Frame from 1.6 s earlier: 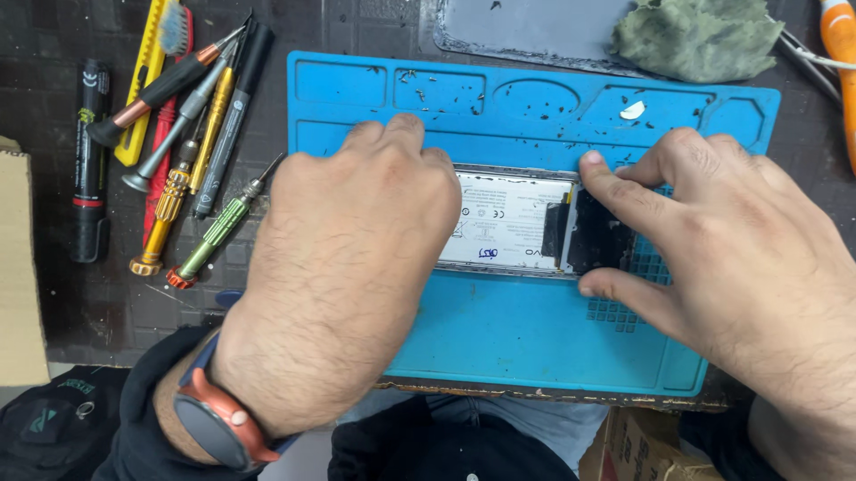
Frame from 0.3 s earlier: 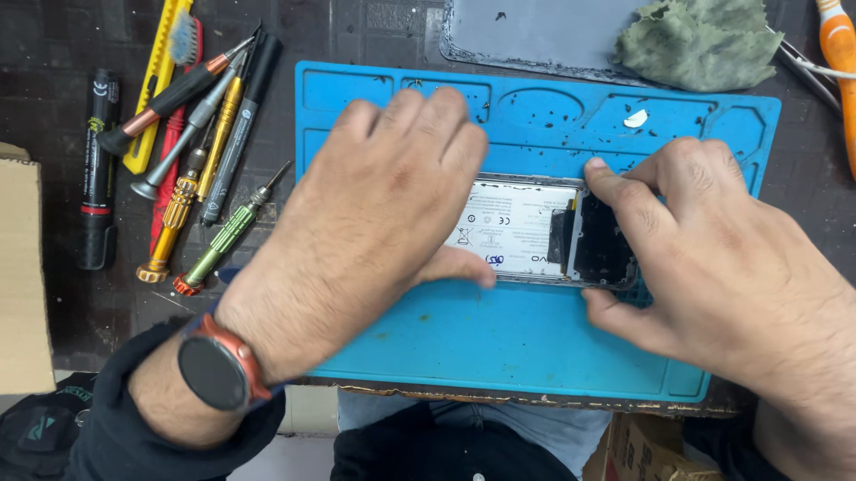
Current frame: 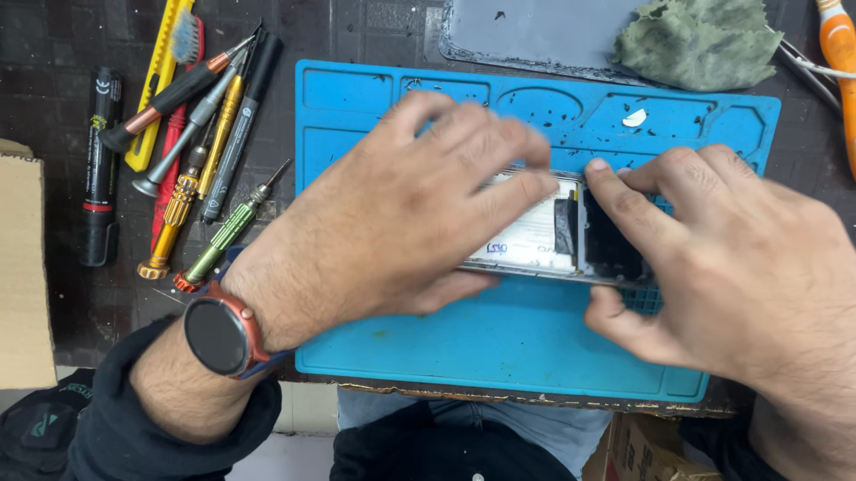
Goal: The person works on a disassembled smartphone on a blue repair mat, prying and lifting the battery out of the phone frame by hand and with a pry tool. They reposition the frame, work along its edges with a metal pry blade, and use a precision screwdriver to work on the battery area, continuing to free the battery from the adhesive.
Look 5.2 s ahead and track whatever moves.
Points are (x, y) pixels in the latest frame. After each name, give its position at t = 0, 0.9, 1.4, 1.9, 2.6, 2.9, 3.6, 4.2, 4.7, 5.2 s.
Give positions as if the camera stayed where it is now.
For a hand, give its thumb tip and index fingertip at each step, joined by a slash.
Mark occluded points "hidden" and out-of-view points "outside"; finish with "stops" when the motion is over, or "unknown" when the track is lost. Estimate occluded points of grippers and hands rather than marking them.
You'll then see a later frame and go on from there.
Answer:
smartphone with exposed battery: (532, 227) (564, 205) (579, 216) (570, 156) (568, 158) (619, 210) (705, 199) (595, 215) (588, 202) (579, 195)
left hand: (484, 277)/(525, 188) (515, 219)/(550, 187) (558, 226)/(572, 193) (529, 182)/(509, 114) (499, 189)/(465, 61) (523, 248)/(548, 181) (565, 236)/(581, 173) (566, 247)/(578, 205) (531, 212)/(546, 168) (534, 211)/(546, 163)
right hand: (602, 279)/(606, 171) (625, 202)/(597, 169) (597, 194)/(600, 190) (652, 173)/(666, 152) (700, 217)/(697, 180) (638, 217)/(659, 164) (753, 235)/(801, 170) (604, 221)/(639, 218) (638, 214)/(645, 189) (643, 211)/(632, 203)

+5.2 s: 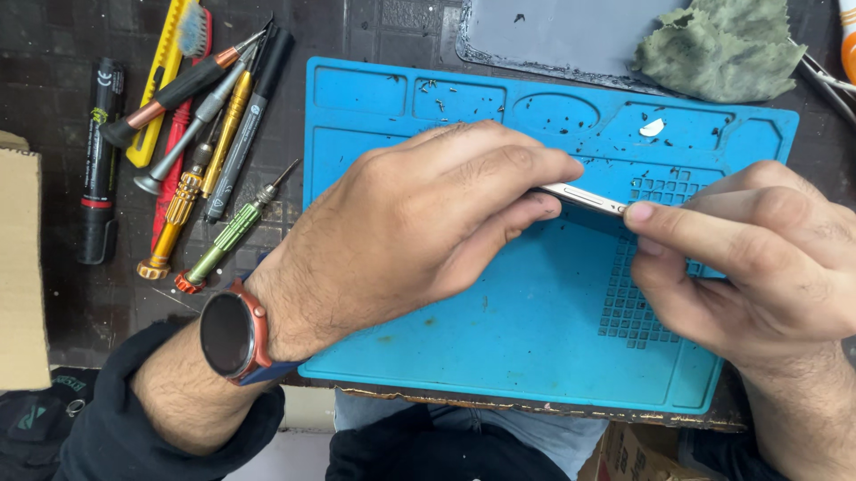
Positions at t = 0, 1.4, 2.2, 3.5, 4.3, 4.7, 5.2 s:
smartphone with exposed battery: (591, 203) (598, 212) (593, 204) (594, 207) (664, 266) (621, 276) (601, 267)
left hand: (547, 220)/(562, 171) (556, 226)/(569, 183) (554, 210)/(574, 175) (540, 214)/(565, 132) (547, 318)/(579, 260) (568, 354)/(616, 366) (573, 385)/(625, 398)
right hand: (652, 220)/(643, 212) (624, 226)/(664, 212) (627, 212)/(644, 204) (637, 222)/(692, 223) (632, 271)/(717, 208) (647, 366)/(732, 298) (662, 424)/(665, 400)

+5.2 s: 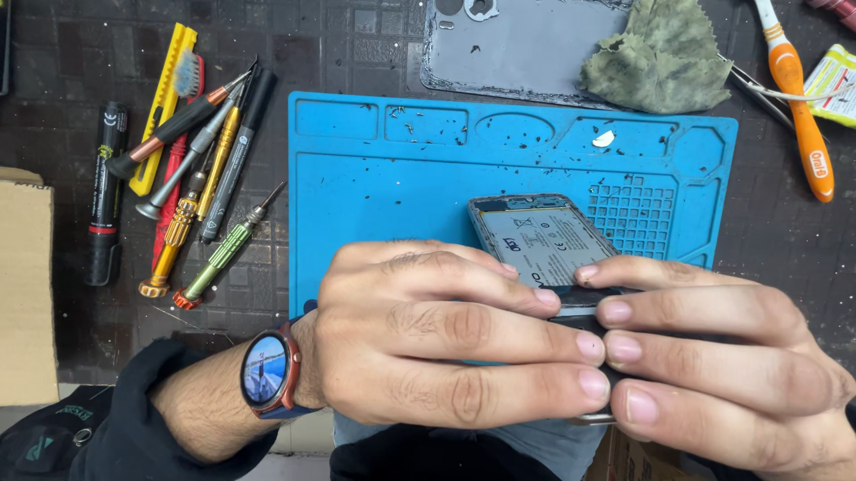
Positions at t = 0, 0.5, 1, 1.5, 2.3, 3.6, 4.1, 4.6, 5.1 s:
smartphone with exposed battery: (562, 267) (628, 303) (561, 214) (558, 215) (564, 215) (578, 241) (595, 245) (609, 265) (568, 301)
left hand: (539, 377)/(582, 385) (521, 278)/(540, 208) (510, 229)/(505, 194) (531, 231)/(537, 188) (534, 225)/(534, 190) (436, 319)/(509, 208) (536, 265)/(543, 217) (549, 326)/(570, 280) (429, 277)/(434, 250)
right hand: (630, 414)/(626, 389) (835, 334)/(761, 287) (572, 244)/(615, 203) (580, 223)/(597, 197) (577, 216)/(613, 198) (624, 291)/(634, 296) (585, 227)/(628, 197) (565, 258)/(610, 203) (595, 289)/(636, 268)

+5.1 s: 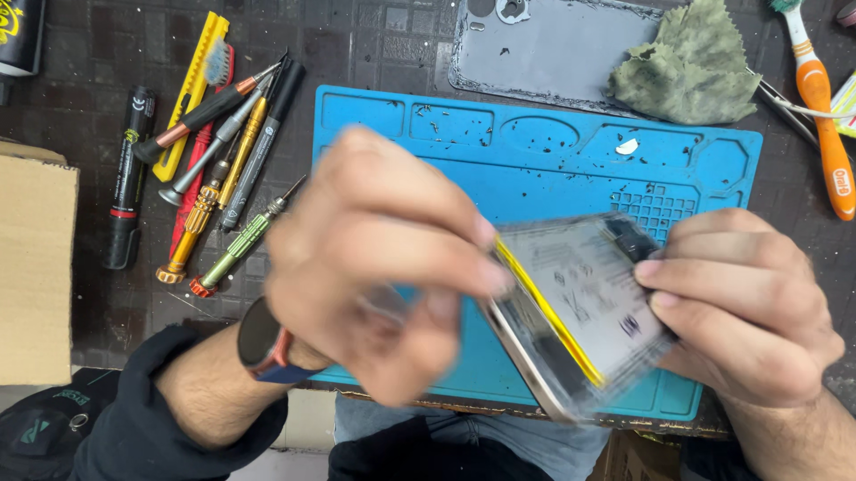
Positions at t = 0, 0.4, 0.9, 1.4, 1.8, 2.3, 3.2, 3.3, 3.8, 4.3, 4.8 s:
smartphone with exposed battery: (582, 307) (557, 233) (550, 239) (547, 244) (546, 252) (588, 372) (554, 284) (555, 278) (547, 271) (533, 256) (526, 247)
left hand: (451, 275)/(460, 248) (442, 156)/(438, 144) (499, 310)/(524, 192) (492, 302)/(518, 192) (495, 301)/(526, 190) (529, 344)/(512, 334) (502, 302)/(483, 249) (502, 295)/(481, 239) (495, 294)/(472, 228) (490, 311)/(479, 200) (490, 296)/(472, 198)
right hand: (610, 297)/(653, 277) (586, 276)/(588, 279) (571, 290)/(580, 188) (576, 297)/(582, 193) (573, 308)/(588, 197) (851, 238)/(744, 179) (625, 211)/(643, 200) (625, 207)/(645, 196) (628, 203)/(654, 181) (626, 140)/(638, 129) (591, 270)/(599, 188)

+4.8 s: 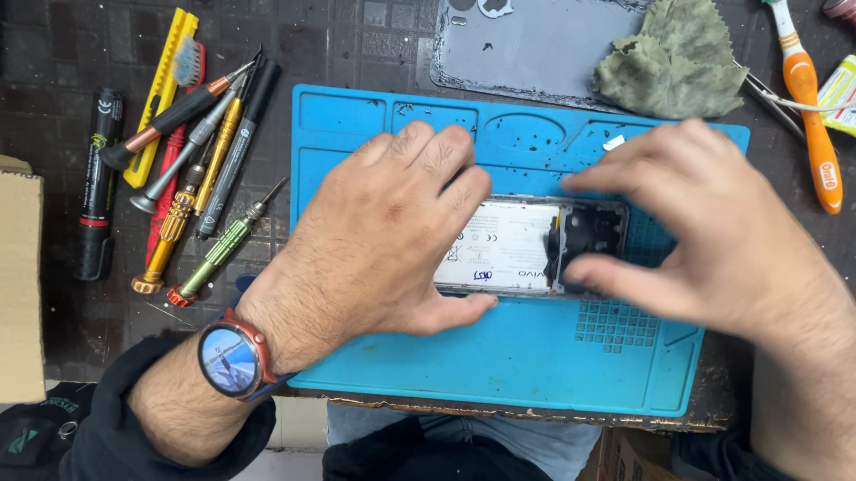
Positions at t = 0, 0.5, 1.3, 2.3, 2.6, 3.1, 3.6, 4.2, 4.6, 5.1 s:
pink precision screwdriver: (843, 9) (843, 9) hidden (845, 70) (726, 85) (765, 82) (664, 119) (649, 125) (655, 123) (675, 164)
left hand: (480, 295)/(459, 197) (479, 297)/(493, 201) (478, 294)/(481, 196) stops
right hand: (581, 267)/(588, 184) (561, 293)/(567, 204) (736, 130)/(782, 86) outside/(850, 96) (727, 77)/(764, 68) (840, 101)/(809, 73) (656, 121)/(742, 21) (632, 127)/(707, 48) (642, 128)/(709, 57) (624, 178)/(761, 116)

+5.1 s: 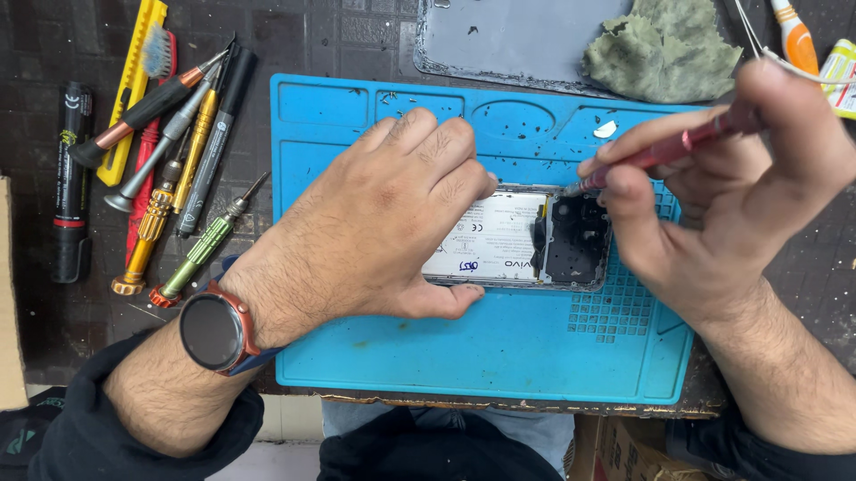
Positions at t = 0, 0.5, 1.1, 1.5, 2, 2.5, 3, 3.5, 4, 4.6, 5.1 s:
pink precision screwdriver: (669, 150) (650, 193) (642, 184) (645, 184) (633, 176) (640, 194) (626, 189) (621, 180) (636, 187) (624, 184) (629, 166)
right hand: (617, 165)/(757, 99) (634, 211)/(733, 176) (629, 193)/(724, 159) (630, 203)/(718, 157) (634, 184)/(717, 157) (626, 208)/(728, 174) (612, 197)/(704, 163) (615, 202)/(694, 163) (630, 189)/(703, 164) (622, 193)/(696, 159) (624, 174)/(719, 137)

